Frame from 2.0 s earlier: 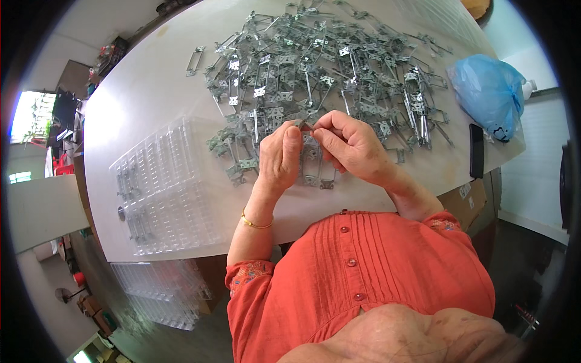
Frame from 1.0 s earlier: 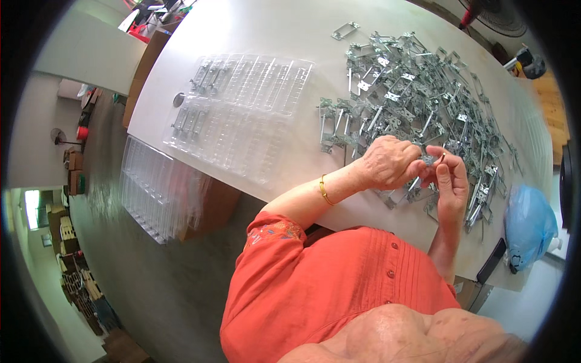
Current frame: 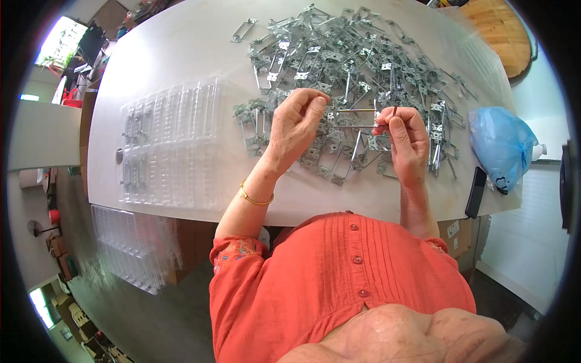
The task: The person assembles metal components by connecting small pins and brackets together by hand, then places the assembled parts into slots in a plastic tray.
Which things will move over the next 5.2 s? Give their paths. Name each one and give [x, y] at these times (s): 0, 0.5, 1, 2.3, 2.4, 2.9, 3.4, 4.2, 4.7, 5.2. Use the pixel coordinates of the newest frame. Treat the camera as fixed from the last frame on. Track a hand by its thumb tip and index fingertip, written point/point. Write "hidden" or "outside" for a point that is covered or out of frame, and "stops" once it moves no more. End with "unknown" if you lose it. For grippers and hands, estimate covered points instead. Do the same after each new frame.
small dark metal pin: [395, 112] [394, 122] [349, 130] [304, 196] [302, 196] [301, 197] [302, 196] [301, 199] [292, 205] [282, 213]
metal bracket with two rods: [352, 119] [346, 142] [246, 168] [146, 185] [146, 184] [141, 184] [143, 184] [148, 173] stops
left hand: [322, 101]/[325, 98] [330, 135]/[329, 127] [255, 154]/[256, 150] [150, 178]/[149, 179] [148, 179]/[148, 179] [136, 191]/[137, 178] [138, 190]/[140, 179] [152, 187]/[154, 178] [172, 168]/[172, 155] [199, 166]/[193, 141]
right hand: [396, 120]/[388, 118] [395, 130]/[388, 129] [350, 137]/[345, 138] [307, 200]/[307, 196] [306, 199]/[306, 196] [305, 201]/[307, 197] [307, 201]/[307, 197] [306, 202]/[306, 198] [300, 209]/[300, 204] [293, 214]/[295, 208]

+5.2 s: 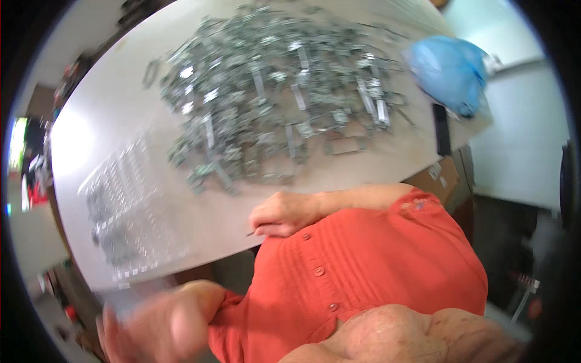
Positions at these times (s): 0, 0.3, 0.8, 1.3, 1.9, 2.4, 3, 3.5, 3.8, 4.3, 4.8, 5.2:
left hand: [140, 240]/[128, 216] [205, 195]/[204, 160] [229, 231]/[244, 195] [202, 287]/[234, 261] [170, 362]/[202, 353] [159, 240]/[171, 240] [200, 162]/[204, 178] [201, 144]/[197, 150] [156, 154]/[156, 157] [181, 166]/[178, 179] [183, 167]/[181, 183] [177, 165]/[179, 177]

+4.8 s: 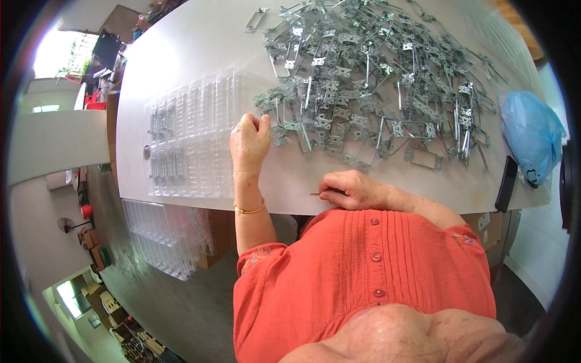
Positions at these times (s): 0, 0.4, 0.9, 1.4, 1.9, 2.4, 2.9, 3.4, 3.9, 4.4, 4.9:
small dark metal pin: [315, 193] [315, 194] [313, 195] [313, 194] [362, 125] [357, 100] [357, 102] [358, 106] [394, 82] [353, 104] [349, 102]
metal bracket with two rods: [270, 115] [259, 119] [299, 100] [297, 100] [325, 96] [342, 106] [346, 107] [352, 118] [366, 136] [334, 106] [334, 107]
left hand: [267, 116]/[259, 130] [262, 112]/[260, 124] [307, 95]/[295, 102] [322, 91]/[313, 95] [312, 84]/[325, 87] [330, 96]/[347, 96] [342, 107]/[350, 99] [354, 123]/[353, 109] [363, 142]/[368, 131] [320, 101]/[343, 104] [327, 108]/[343, 106]
right hand: [325, 198]/[326, 194] [324, 198]/[326, 194] [322, 199]/[323, 194] [323, 197]/[324, 193] [365, 133]/[364, 132] [367, 113]/[366, 111] [365, 113]/[366, 112] [365, 110]/[361, 112] [388, 92]/[389, 99] [364, 118]/[363, 113] [364, 114]/[361, 104]

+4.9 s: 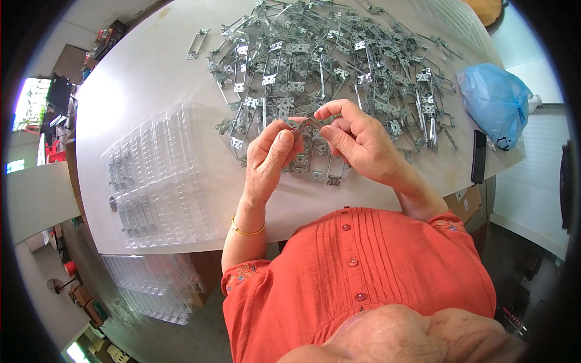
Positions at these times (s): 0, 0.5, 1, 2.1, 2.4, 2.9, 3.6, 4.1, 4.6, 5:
small dark metal pin: [308, 119] [317, 122] hidden [315, 128] [315, 126] [316, 129] [326, 125] [309, 133] stops
metal bracket with two rods: [293, 127] [308, 134] [321, 152] [308, 132] [301, 136] [307, 134] [270, 131] [297, 148] [303, 140] [312, 146]
left hand: [286, 131]/[302, 123] [303, 140]/[312, 128] [324, 158]/[318, 146] [302, 137]/[301, 133] [294, 131]/[295, 132] [300, 134]/[305, 135] [280, 147]/[285, 110] [291, 142]/[311, 133] [302, 142]/[311, 134] [319, 152]/[315, 144]
right hand: [326, 129]/[321, 118] [327, 123]/[317, 119] [331, 117]/[332, 127] [320, 131]/[317, 130] [327, 136]/[320, 130] [328, 140]/[324, 135] [331, 132]/[325, 128] [321, 142]/[319, 136] [323, 143]/[322, 126] [323, 146]/[316, 135]

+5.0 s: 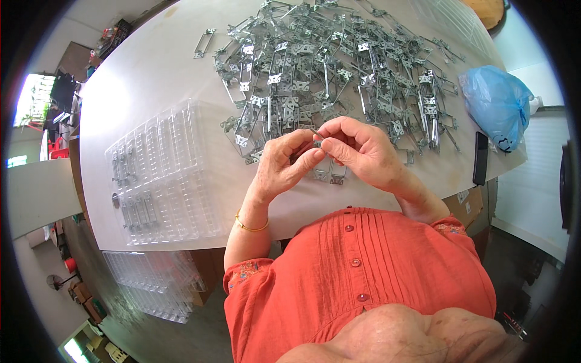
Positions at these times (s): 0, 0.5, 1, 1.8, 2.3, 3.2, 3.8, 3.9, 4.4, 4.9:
small dark metal pin: [316, 132] [345, 104] [316, 126] [323, 136] [321, 136] [316, 136] [333, 148] [339, 129] [344, 114] [355, 108]
metal bracket with two rods: [316, 145] [321, 148] [294, 146] [322, 151] [327, 162] [306, 137] [309, 130] [312, 128] [314, 125] [335, 140]
left hand: [323, 150]/[318, 143] [320, 155]/[326, 146] [289, 134]/[313, 133] [321, 157]/[322, 150] [325, 174]/[328, 165] [301, 136]/[313, 141] [316, 144]/[304, 126] [319, 143]/[306, 125] [304, 125]/[297, 103] [319, 157]/[319, 144]
right hand: [327, 144]/[320, 134] [348, 116]/[342, 113] [329, 136]/[323, 135] [331, 135]/[326, 142] [331, 132]/[332, 139] [325, 146]/[322, 143] [337, 144]/[334, 149] [342, 135]/[337, 138] [351, 121]/[346, 120] [357, 115]/[352, 115]

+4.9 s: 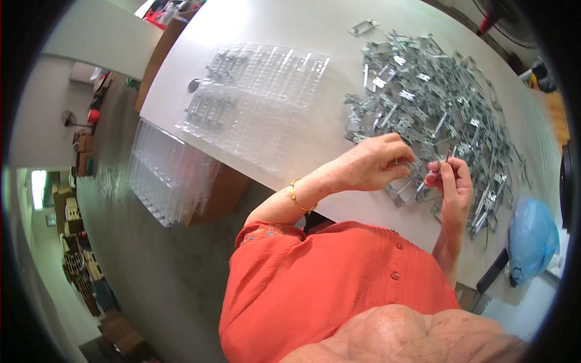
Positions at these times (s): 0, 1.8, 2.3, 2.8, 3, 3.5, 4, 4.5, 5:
small dark metal pin: [447, 158] [355, 194] [354, 195] [353, 196] [353, 196] [352, 199] [356, 215] [379, 217] [379, 212]
metal bracket with two rods: [419, 170] [237, 67] [241, 67] stops
left hand: [404, 172]/[410, 163] [237, 73]/[237, 72] [239, 77]/[241, 75] [240, 75]/[240, 73] [223, 66]/[223, 62] [194, 309]/[168, 334] unknown
right hand: [445, 164]/[441, 161] [360, 199]/[361, 199] [359, 199]/[360, 200] [359, 200]/[360, 201] [359, 200]/[360, 200] [358, 205]/[359, 203] [363, 222]/[364, 218] [384, 225]/[385, 220] [384, 222]/[385, 217]

